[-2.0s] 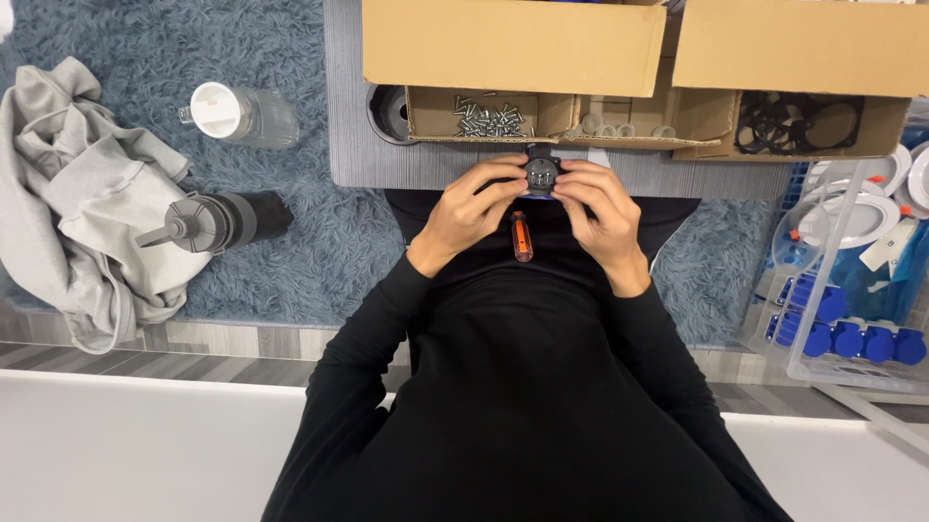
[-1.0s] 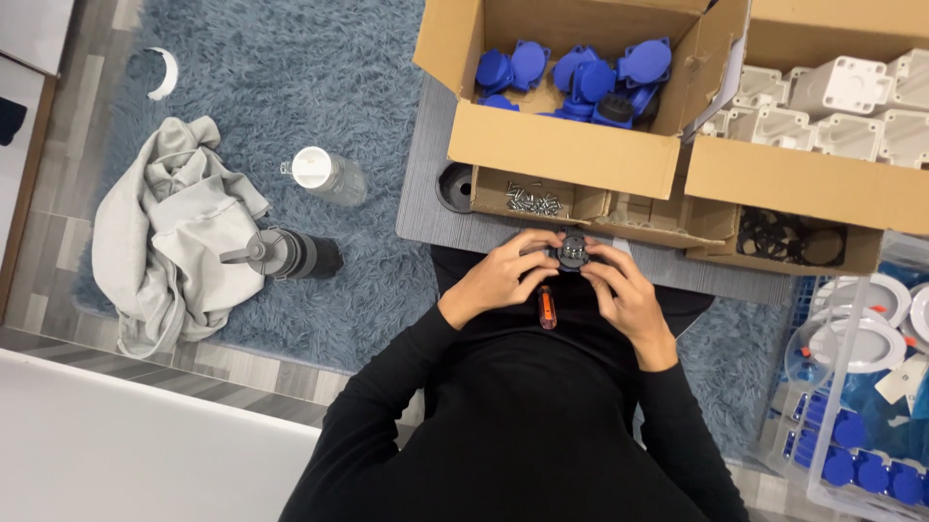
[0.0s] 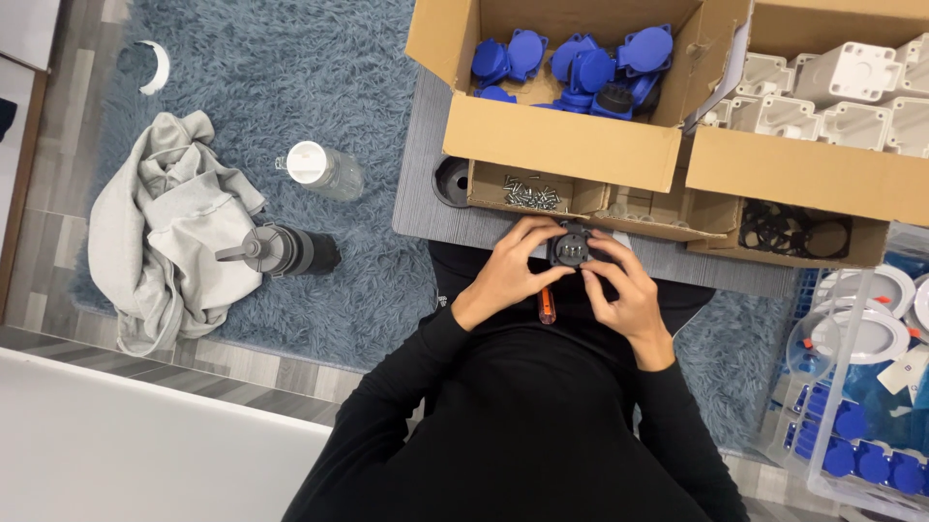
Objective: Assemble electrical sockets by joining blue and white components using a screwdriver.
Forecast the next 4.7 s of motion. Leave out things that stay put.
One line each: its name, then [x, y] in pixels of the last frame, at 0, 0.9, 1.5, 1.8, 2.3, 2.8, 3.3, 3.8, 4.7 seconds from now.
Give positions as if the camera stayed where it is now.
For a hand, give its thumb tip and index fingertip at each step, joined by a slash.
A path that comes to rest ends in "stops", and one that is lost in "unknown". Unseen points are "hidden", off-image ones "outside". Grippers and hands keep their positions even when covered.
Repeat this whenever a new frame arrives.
blue socket with black back: [570, 248] [576, 264] [575, 273] [558, 269] [564, 257] [566, 248] [550, 253] [587, 283] [559, 279]
white socket housing: hidden hidden hidden hidden [820, 100] [834, 188] [625, 287] [590, 285] [570, 265]
left hand: [570, 267]/[566, 228] [576, 283]/[570, 240] [554, 262]/[559, 253] [537, 253]/[537, 258] [546, 243]/[534, 252] [559, 262]/[563, 227] [554, 284]/[555, 230] [595, 315]/[600, 260] [579, 296]/[585, 236]
right hand: [583, 269]/[583, 266] [599, 256]/[599, 252] [595, 261]/[595, 256] [677, 237]/[676, 238] [790, 95]/[797, 93] [906, 151]/[815, 141] [607, 318]/[620, 259] [574, 307]/[592, 254] [563, 294]/[573, 254]

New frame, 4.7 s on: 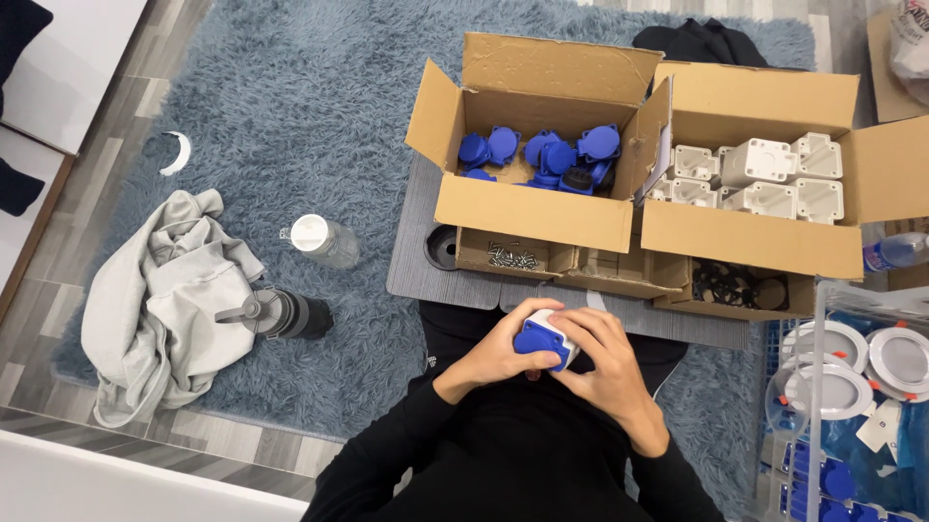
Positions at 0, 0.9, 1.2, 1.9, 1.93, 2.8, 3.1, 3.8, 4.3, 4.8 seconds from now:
blue socket with black back: [541, 345] [527, 319] [526, 317] [528, 316] [528, 316] [526, 314] [525, 313] [531, 324] [550, 355] [546, 346]
white socket housing: [550, 332] [535, 306] [534, 303] [536, 302] [536, 302] [534, 300] [533, 299] [537, 307] [550, 332] [549, 325]
small grey threaded plug: hidden hidden hidden hidden hidden [583, 321] [560, 317] [562, 323] hidden hidden
left hand: [560, 360]/[563, 305] [547, 334]/[535, 292] [548, 332]/[534, 291] [550, 333]/[537, 289] [550, 332]/[537, 289] [546, 323]/[535, 286] [547, 322]/[536, 286] [552, 334]/[540, 293] [572, 367]/[558, 307] [567, 365]/[556, 303]
right hand: [546, 359]/[552, 321] [592, 262]/[597, 274] [587, 260]/[595, 288] [567, 251]/[589, 280] [567, 249]/[589, 278] [575, 335]/[573, 319] [566, 327]/[557, 313] [561, 328]/[563, 316] [582, 316]/[563, 337] [585, 331]/[569, 331]

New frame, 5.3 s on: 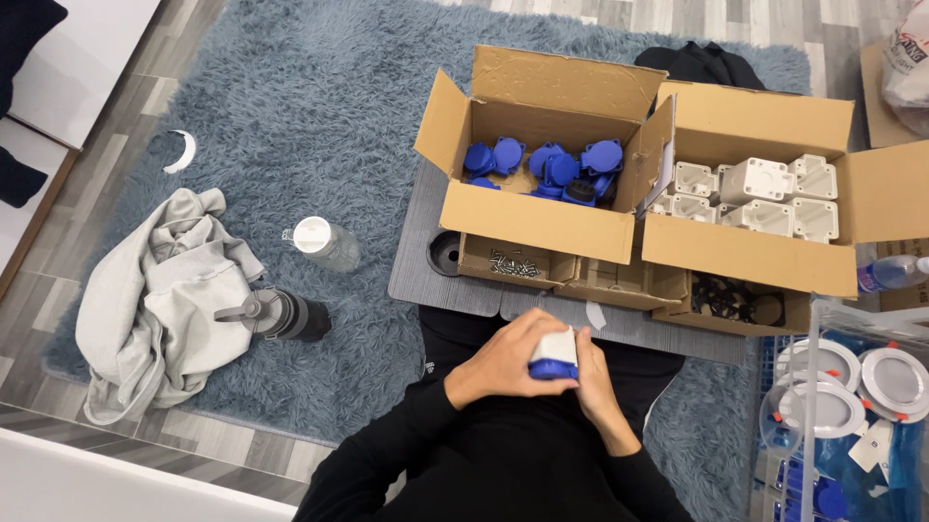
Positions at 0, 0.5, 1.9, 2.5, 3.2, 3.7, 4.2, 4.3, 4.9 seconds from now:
blue socket with black back: [553, 370] [540, 323] [545, 310] stops
white socket housing: [555, 348] [537, 321] [543, 313] stops
orange-handled screwdriver: hidden [527, 380] [558, 378] [570, 375] [621, 297] [611, 298] [637, 304] [662, 317] [702, 345]
left hand: [574, 387]/[569, 328] [554, 350]/[540, 299] [502, 307]/[494, 285] [491, 319]/[482, 298] [517, 352]/[505, 336] [516, 338]/[503, 321] [524, 356]/[528, 348] [510, 321]/[511, 311] [526, 308]/[532, 299]
right hand: [587, 331]/[548, 349] [536, 376]/[521, 371] [546, 386]/[540, 363] [551, 379]/[551, 355] [641, 306]/[670, 302] [623, 303]/[649, 299] [647, 308]/[677, 311] [683, 319]/[721, 323] [732, 354]/[777, 349]

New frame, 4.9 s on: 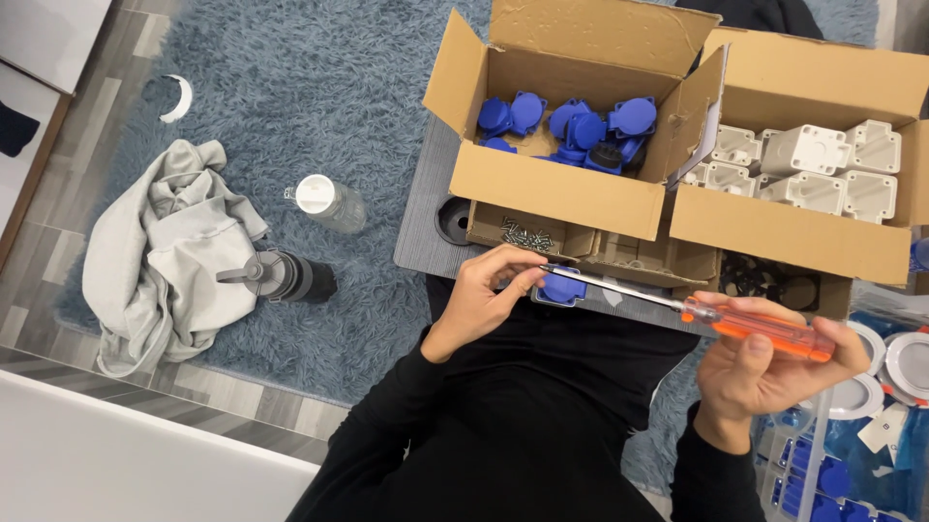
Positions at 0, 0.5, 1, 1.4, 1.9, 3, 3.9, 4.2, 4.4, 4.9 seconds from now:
orange-handled screwdriver: [730, 322] [737, 320] [773, 311] [723, 278] [649, 252] [619, 247] [618, 259] [619, 253] [617, 259] [611, 262]
small metal screw: [543, 267] [549, 276] [566, 301] [576, 279] hidden hidden hidden hidden hidden hidden
left hand: [539, 273]/[545, 263] [543, 278]/[550, 271] [569, 306]/[565, 293] [583, 320]/[563, 294] [571, 310]/[547, 300] stops
right hand: [763, 332]/[815, 329] [765, 331]/[822, 326] [790, 317]/[883, 295] [723, 278]/[803, 252] [657, 269]/[683, 208] [615, 266]/[614, 206] [622, 285]/[604, 217] [580, 266]/[616, 216] [569, 257]/[610, 210] [608, 286]/[609, 227]

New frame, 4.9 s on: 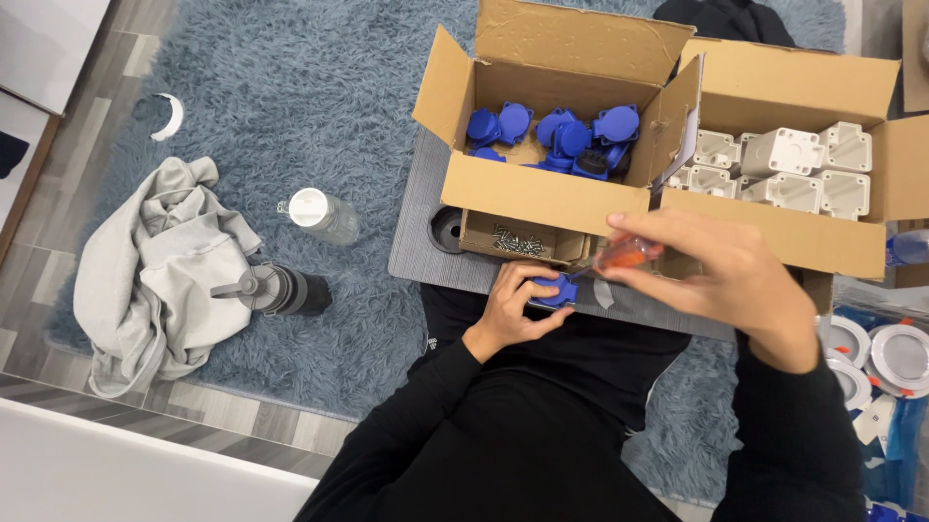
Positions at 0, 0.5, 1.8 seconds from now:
right hand: [615, 281]/[614, 222] [603, 269]/[595, 209] [588, 260]/[620, 214]

